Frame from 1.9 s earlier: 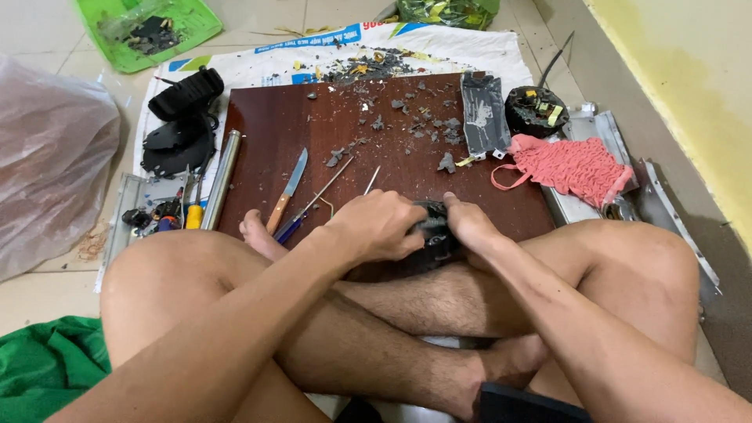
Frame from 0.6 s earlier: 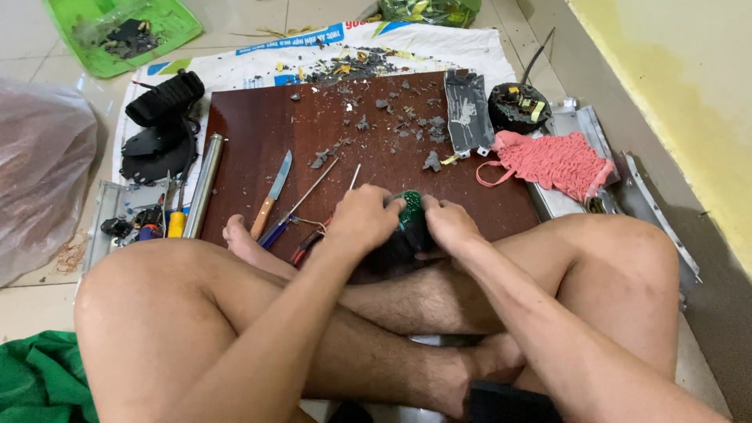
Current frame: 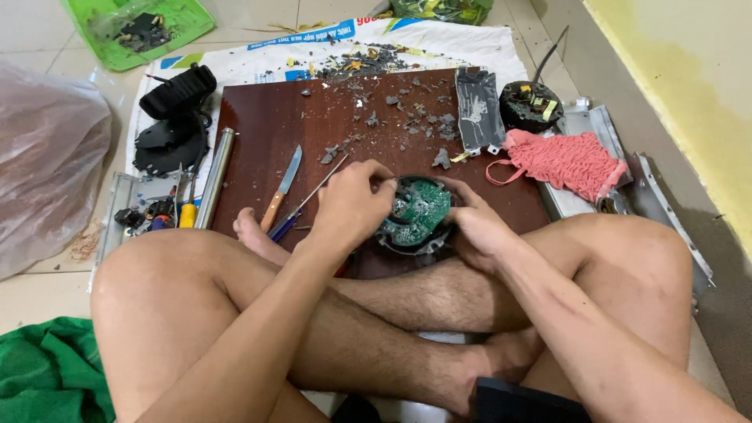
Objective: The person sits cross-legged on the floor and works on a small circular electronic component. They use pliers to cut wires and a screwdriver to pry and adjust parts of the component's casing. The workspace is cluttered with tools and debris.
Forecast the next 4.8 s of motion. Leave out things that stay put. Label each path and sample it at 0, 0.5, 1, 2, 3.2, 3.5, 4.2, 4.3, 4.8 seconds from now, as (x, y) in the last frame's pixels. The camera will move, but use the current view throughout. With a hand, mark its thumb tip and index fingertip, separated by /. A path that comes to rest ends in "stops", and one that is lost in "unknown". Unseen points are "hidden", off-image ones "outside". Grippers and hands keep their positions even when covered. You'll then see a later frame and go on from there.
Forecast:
yellow and red handled screwdriver: (355, 191) (355, 191) (355, 191) (355, 191) (343, 214) (350, 191) hidden hidden hidden
left hand: (390, 186)/(391, 181) (382, 190)/(378, 202) (378, 197)/(371, 208) (382, 193)/(374, 213) (337, 227)/(323, 219) (354, 209)/(338, 197) (377, 210)/(374, 210) (389, 208)/(388, 210) (446, 221)/(438, 216)
right hand: (440, 229)/(435, 178) (429, 214)/(428, 185) (411, 223)/(430, 214) (418, 204)/(420, 199) (441, 190)/(445, 195) (430, 204)/(444, 195) (432, 206)/(447, 192) (418, 209)/(431, 196) (417, 210)/(428, 200)

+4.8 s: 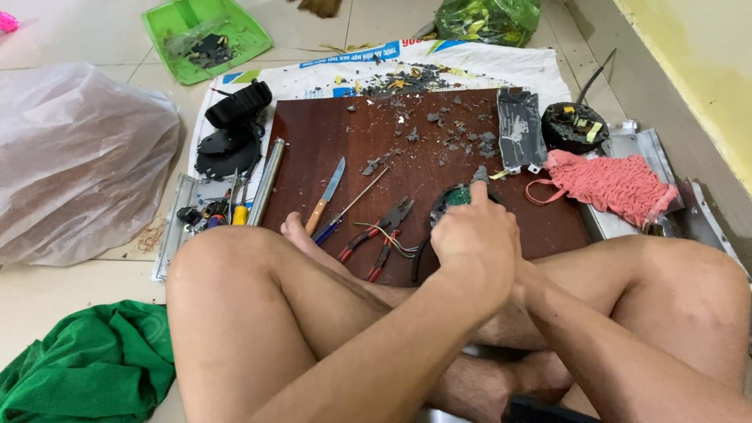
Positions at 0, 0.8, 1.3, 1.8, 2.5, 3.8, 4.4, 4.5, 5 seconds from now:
round black component with green circuit board: (458, 211) (494, 222) (488, 221) (487, 224) (489, 226) (496, 227) (503, 222) (502, 224) (494, 224)
blue handled screwdriver: (350, 207) (350, 202) (397, 157) (445, 220) hidden (481, 238) stops
left hand: (487, 230)/(478, 225) (341, 215)/(322, 212) (378, 190)/(370, 180) (439, 248)/(438, 251) (517, 265)/(496, 266) (483, 270)/(475, 267) (493, 237)/(506, 253) (491, 251)/(484, 258) (488, 272)/(477, 248)
right hand: (457, 219)/(467, 210) (497, 210)/(510, 195) (492, 213)/(505, 195) (489, 217)/(504, 198) (497, 216)/(512, 208) (504, 210)/(520, 207) stops

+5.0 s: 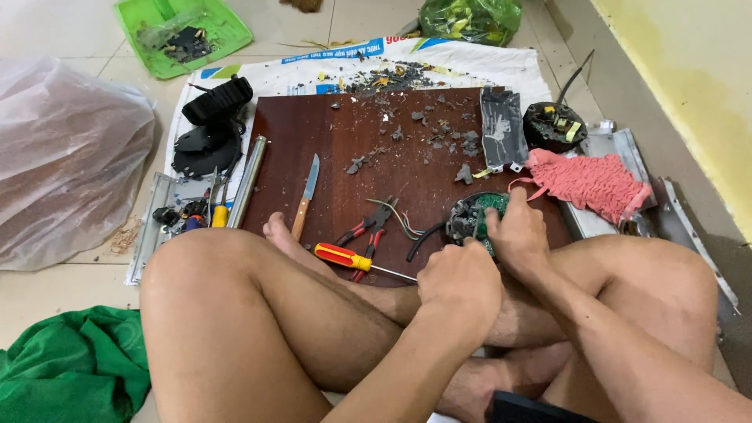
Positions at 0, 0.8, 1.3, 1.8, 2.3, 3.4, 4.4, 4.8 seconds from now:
blue handled screwdriver: (474, 239) hidden hidden hidden hidden hidden (362, 210) (438, 231)
left hand: (475, 271)/(464, 247) (509, 240)/(503, 198) (494, 214)/(470, 226) (438, 257)/(429, 247) (423, 232)/(421, 234) (465, 237)/(459, 244) (362, 227)/(357, 222) (438, 240)/(439, 247)
right hand: (491, 213)/(509, 207) (484, 218)/(500, 211) (495, 213)/(510, 211) (483, 217)/(493, 203) (474, 225)/(486, 211) (475, 222)/(486, 209) (476, 218)/(488, 212) (480, 218)/(488, 207)

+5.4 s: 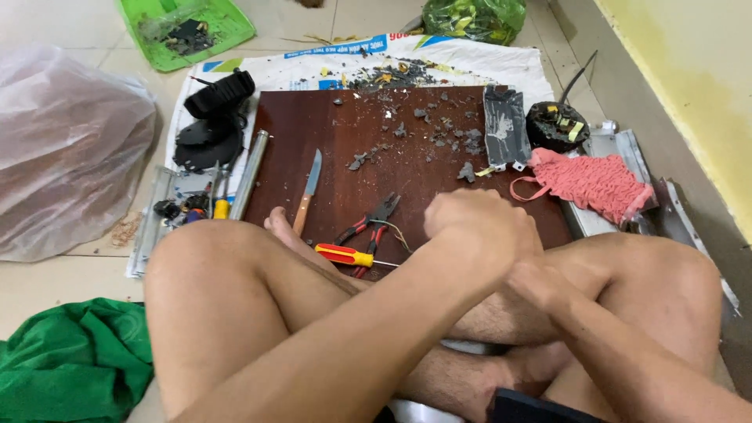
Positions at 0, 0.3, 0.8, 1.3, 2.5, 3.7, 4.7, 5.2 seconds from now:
round black component with green circuit board: (476, 231) (474, 232) (484, 226) (490, 227) (488, 221) (492, 216) (499, 224) (492, 224)
yellow and red handled screwdriver: (364, 260) (364, 260) (364, 260) (364, 260) hidden hidden (479, 201) (454, 247)
left hand: (505, 234)/(500, 224) (513, 247)/(497, 235) (440, 241)/(451, 235) (383, 262)/(380, 247) (501, 219)/(479, 243) (501, 233)/(497, 222) (479, 190)/(484, 202) (474, 220)/(473, 221)
right hand: (471, 239)/(481, 211) (477, 230)/(489, 213) (491, 215)/(503, 212) (493, 217)/(507, 212) (493, 217)/(507, 212) (503, 215)/(512, 211) stops

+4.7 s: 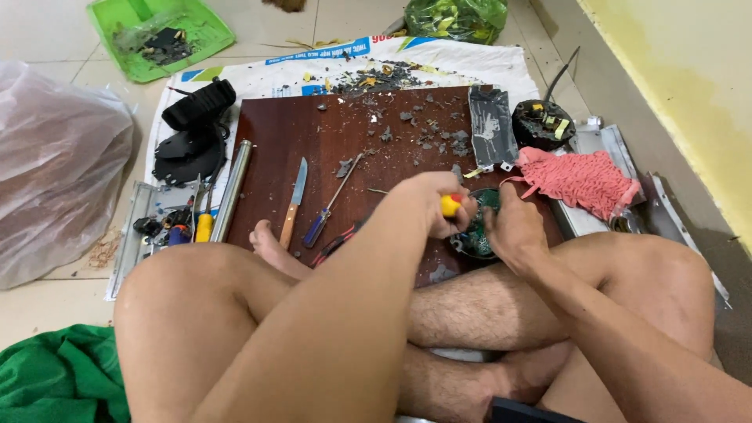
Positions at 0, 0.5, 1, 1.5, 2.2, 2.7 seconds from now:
round black component with green circuit board: (479, 224) (473, 225) (463, 228) stops
yellow and red handled screwdriver: (455, 207) (433, 253) (338, 235) (324, 222) stops
red and black pliers: (348, 239) (348, 239) (348, 239) (360, 232) (403, 201) (416, 205)
left hand: (458, 191)/(463, 203) (454, 222)/(454, 222) (351, 232)/(353, 222) (357, 256)/(339, 239) (406, 198)/(401, 193) (422, 216)/(409, 208)
right hand: (481, 212)/(493, 210) (478, 213)/(491, 205) (473, 216)/(484, 204) (475, 215)/(486, 205) (469, 218)/(483, 210) (469, 220)/(484, 218)

